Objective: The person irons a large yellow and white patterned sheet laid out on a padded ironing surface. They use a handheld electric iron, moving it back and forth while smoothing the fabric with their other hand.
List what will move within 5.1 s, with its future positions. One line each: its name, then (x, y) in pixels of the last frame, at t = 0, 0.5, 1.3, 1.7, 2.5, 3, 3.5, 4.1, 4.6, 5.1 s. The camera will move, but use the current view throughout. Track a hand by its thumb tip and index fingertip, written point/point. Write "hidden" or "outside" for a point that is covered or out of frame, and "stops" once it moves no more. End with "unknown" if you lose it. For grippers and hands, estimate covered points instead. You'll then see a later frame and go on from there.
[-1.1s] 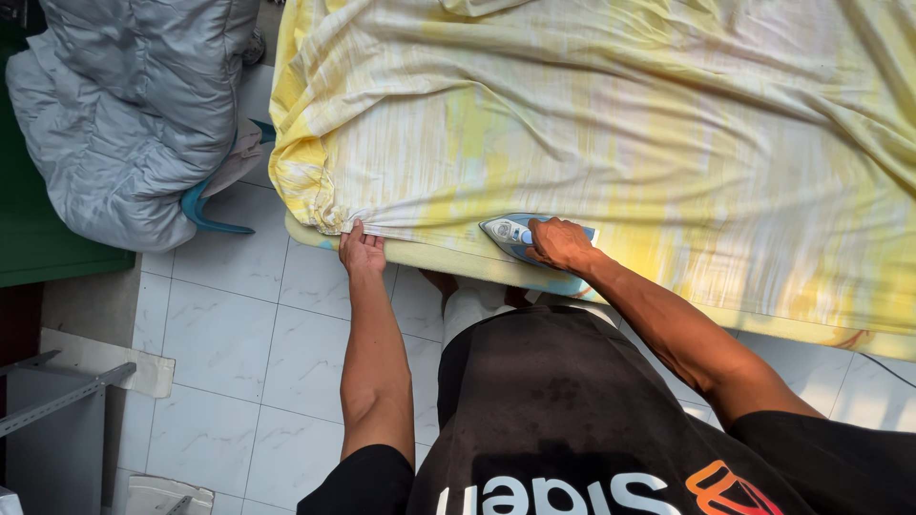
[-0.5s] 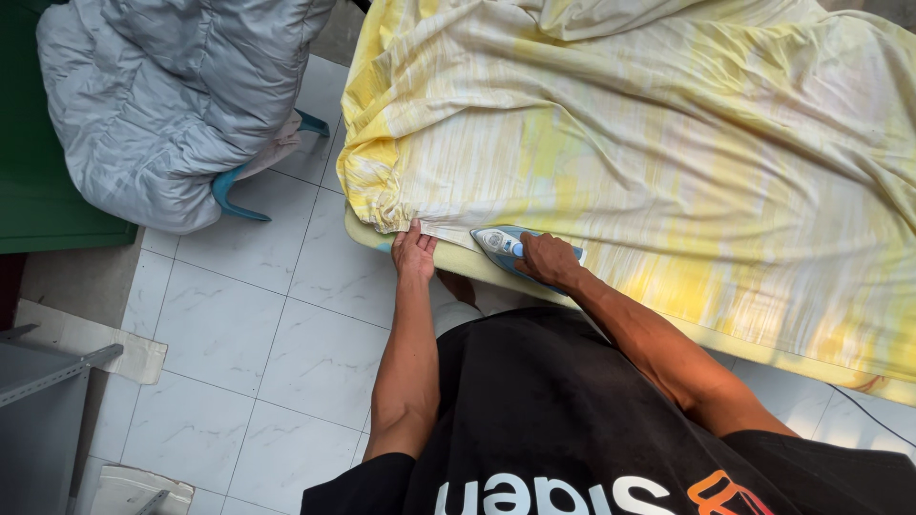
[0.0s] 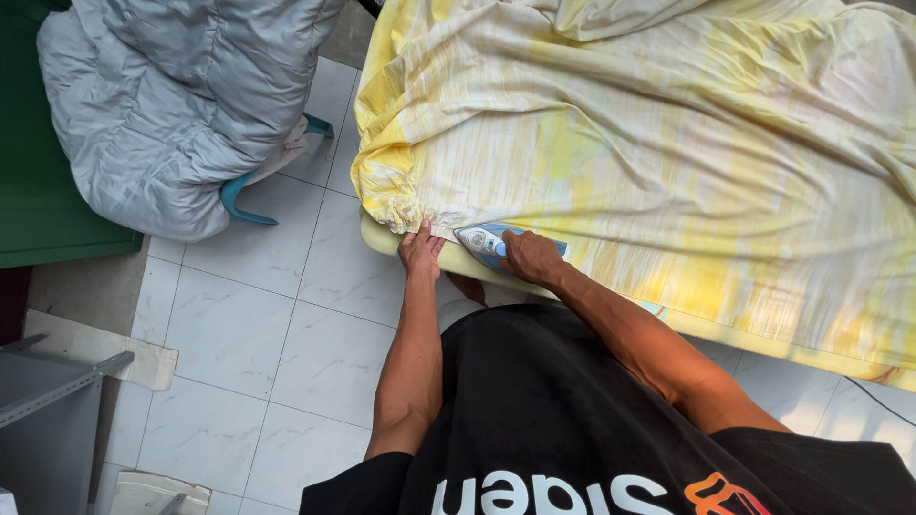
blue and white electric iron: (504, 248) (635, 279) (644, 285) (782, 336) (822, 354) (854, 362) (845, 356) (810, 336) (735, 281) (707, 269)
left hand: (426, 222)/(427, 218) (425, 227)/(427, 227) (473, 233)/(467, 232) (494, 240)/(484, 243) (508, 245)/(502, 244) (507, 255)/(497, 256) (507, 258)/(501, 256) (509, 255)/(498, 253) (498, 255)/(493, 254) (498, 247)/(488, 244)
right hand: (503, 261)/(515, 247) (635, 288)/(647, 276) (640, 299)/(650, 286) (786, 348)/(799, 338) (813, 369)/(836, 360) (842, 374)/(850, 346) (837, 368)/(841, 345) (798, 347)/(801, 325) (725, 292)/(725, 272) (697, 275)/(699, 253)

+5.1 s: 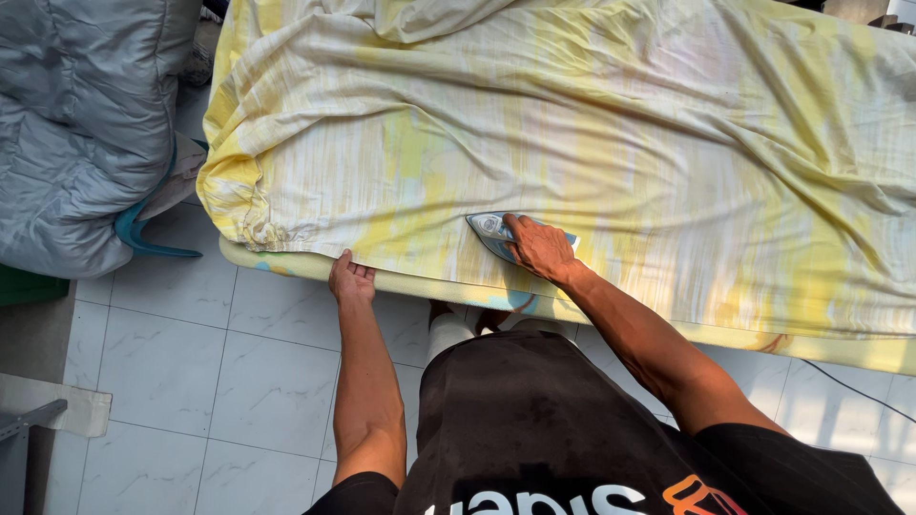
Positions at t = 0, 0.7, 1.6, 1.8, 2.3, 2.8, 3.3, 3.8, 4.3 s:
blue and white electric iron: (515, 240) (476, 238) (515, 250) (479, 255) (628, 276) (678, 321) (774, 360) (690, 308) (604, 277)
left hand: (347, 248)/(345, 247) (323, 234)/(328, 225) (308, 232)/(317, 223) (309, 228)/(320, 220) (353, 236)/(347, 234) (397, 246)/(396, 245) (398, 258)/(403, 253) (397, 258)/(398, 255) (406, 268)/(410, 261)
right hand: (507, 247)/(507, 227) (464, 247)/(465, 226) (507, 259)/(512, 238) (470, 267)/(474, 247) (626, 277)/(638, 255) (675, 332)/(675, 310) (787, 340)/(828, 346) (699, 319)/(712, 297) (602, 275)/(595, 266)

